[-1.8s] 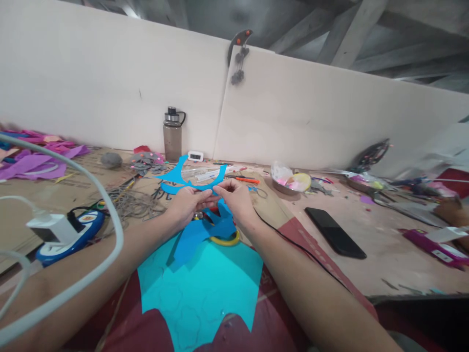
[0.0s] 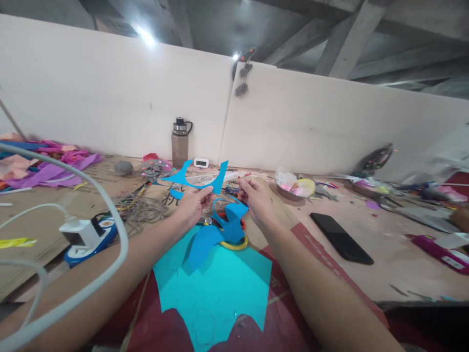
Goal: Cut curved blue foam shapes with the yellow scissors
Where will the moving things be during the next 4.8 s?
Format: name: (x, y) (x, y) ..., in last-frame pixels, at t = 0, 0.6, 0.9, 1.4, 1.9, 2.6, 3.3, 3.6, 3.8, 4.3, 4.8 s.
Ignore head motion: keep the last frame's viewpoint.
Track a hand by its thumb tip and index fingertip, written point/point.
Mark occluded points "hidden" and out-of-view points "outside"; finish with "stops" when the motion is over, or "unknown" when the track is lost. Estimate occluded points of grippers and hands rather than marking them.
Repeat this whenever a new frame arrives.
small branched blue foam cutout: (195, 185) (189, 184) (187, 182) (181, 178) (178, 172) (178, 168) (191, 178) (178, 171) (183, 168) (194, 159) (210, 178)
long wavy blue foam piece: (214, 236) (214, 236) (214, 236) (210, 236) (204, 260) (182, 282) (185, 274) stops
scissors with yellow and red handles: (232, 241) (232, 241) (232, 241) (232, 241) (232, 241) (216, 230) (227, 219) (241, 203) (239, 195) (243, 182) (254, 185)
left hand: (213, 187)/(210, 190) (209, 184)/(207, 187) (207, 182)/(203, 184) (202, 177)/(198, 180) (193, 170)/(190, 175) (194, 166)/(191, 173) (210, 178)/(208, 187) (200, 166)/(196, 172) (203, 164)/(198, 170) (217, 155)/(211, 164) (230, 180)/(223, 190)
right hand: (240, 177)/(239, 184) (259, 197)/(262, 203) (250, 210)/(251, 218) (225, 250)/(221, 218) (224, 250)/(211, 238) (215, 243)/(206, 226) (236, 225)/(231, 205) (240, 212)/(232, 191) (232, 204)/(229, 183) (226, 181)/(236, 175) (236, 179)/(242, 172)

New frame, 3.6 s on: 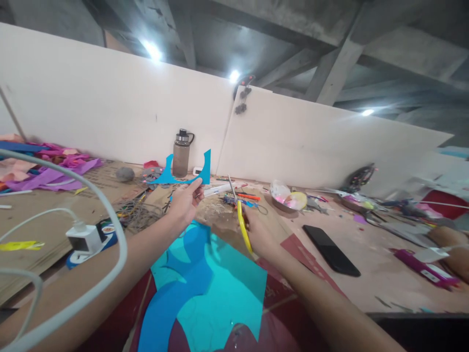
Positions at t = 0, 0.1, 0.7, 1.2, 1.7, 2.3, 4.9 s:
small branched blue foam cutout: (183, 181) (187, 178) (199, 170) (212, 188) (211, 195) (192, 189) (196, 192)
scissors with yellow and red handles: (240, 213) (239, 206) (244, 194) (253, 197) (244, 202) (233, 207) (230, 213)
left hand: (204, 177)/(200, 182) (206, 175)/(201, 180) (220, 168)/(214, 176) (231, 191)/(224, 201) (233, 195)/(229, 200) (212, 182)/(210, 184) (217, 183)/(215, 187)
right hand: (239, 222)/(232, 202) (232, 214)/(229, 194) (228, 192)/(236, 186) (237, 191)/(242, 184) unknown

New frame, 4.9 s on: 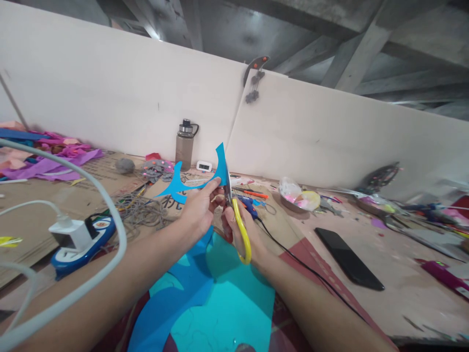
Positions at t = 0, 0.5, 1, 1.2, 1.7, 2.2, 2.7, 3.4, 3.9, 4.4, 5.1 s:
small branched blue foam cutout: (196, 187) (196, 186) (195, 186) (192, 183) (167, 147) (173, 170) (187, 180) (182, 182) (188, 181) stops
scissors with yellow and red handles: (234, 212) (236, 211) (238, 210) (239, 211) (247, 215) (234, 227) (234, 231) (248, 224) stops
metal bowl of bagged craft pieces: (298, 198) (298, 198) (298, 198) (298, 198) (298, 198) (298, 198) (298, 198) (300, 195) (300, 193) (284, 184) (239, 206)
left hand: (221, 177)/(218, 182) (221, 178)/(219, 183) (219, 177)/(218, 181) (216, 176)/(214, 180) (174, 147)/(173, 151) (200, 168)/(197, 172) (210, 186)/(206, 193) (206, 189)/(202, 190) (209, 189)/(200, 193) (207, 179)/(200, 183) (209, 181)/(206, 181)

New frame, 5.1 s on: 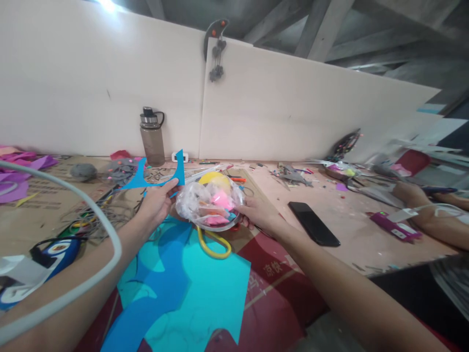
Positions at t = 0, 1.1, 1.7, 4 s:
small branched blue foam cutout: (154, 184) (166, 184) (160, 183) (152, 182)
left hand: (179, 180)/(176, 179) (191, 183)/(188, 182) (186, 181)/(180, 185) (179, 180)/(175, 183)
right hand: (233, 209)/(234, 209) (237, 223)/(236, 220) (243, 217)/(243, 221) unknown

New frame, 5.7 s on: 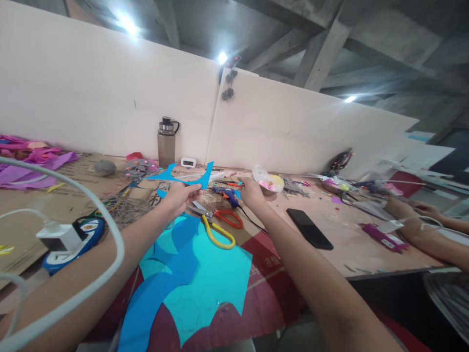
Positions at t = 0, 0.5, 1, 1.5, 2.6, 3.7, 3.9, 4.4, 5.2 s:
small branched blue foam cutout: (183, 181) (178, 179) (185, 185) (193, 185) stops
tiny turquoise foam piece: (240, 183) (213, 180) (217, 186) (214, 187) stops
left hand: (203, 185)/(200, 185) (198, 182)/(197, 182) (206, 188)/(203, 189) (212, 191)/(209, 193) (212, 191)/(210, 192) (211, 187)/(209, 190) (211, 187)/(209, 190) (212, 188)/(210, 189) (211, 185)/(214, 191)
right hand: (236, 184)/(233, 179) (210, 181)/(212, 177) (218, 183)/(219, 183) (216, 185)/(218, 185) (212, 184)/(217, 192) (219, 179)/(218, 190) (218, 177)/(219, 191) (212, 186)/(217, 193) (213, 185)/(214, 190)

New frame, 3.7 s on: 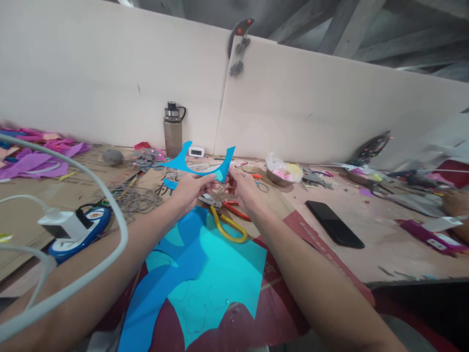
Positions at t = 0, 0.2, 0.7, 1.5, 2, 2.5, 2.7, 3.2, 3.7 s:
right hand: (227, 164)/(227, 178) (226, 163)/(227, 179) (220, 173)/(225, 181) (221, 172)/(222, 178) (223, 171)/(223, 177) (222, 171)/(224, 178) (231, 162)/(228, 178) (224, 169)/(227, 179) (222, 170)/(224, 178)

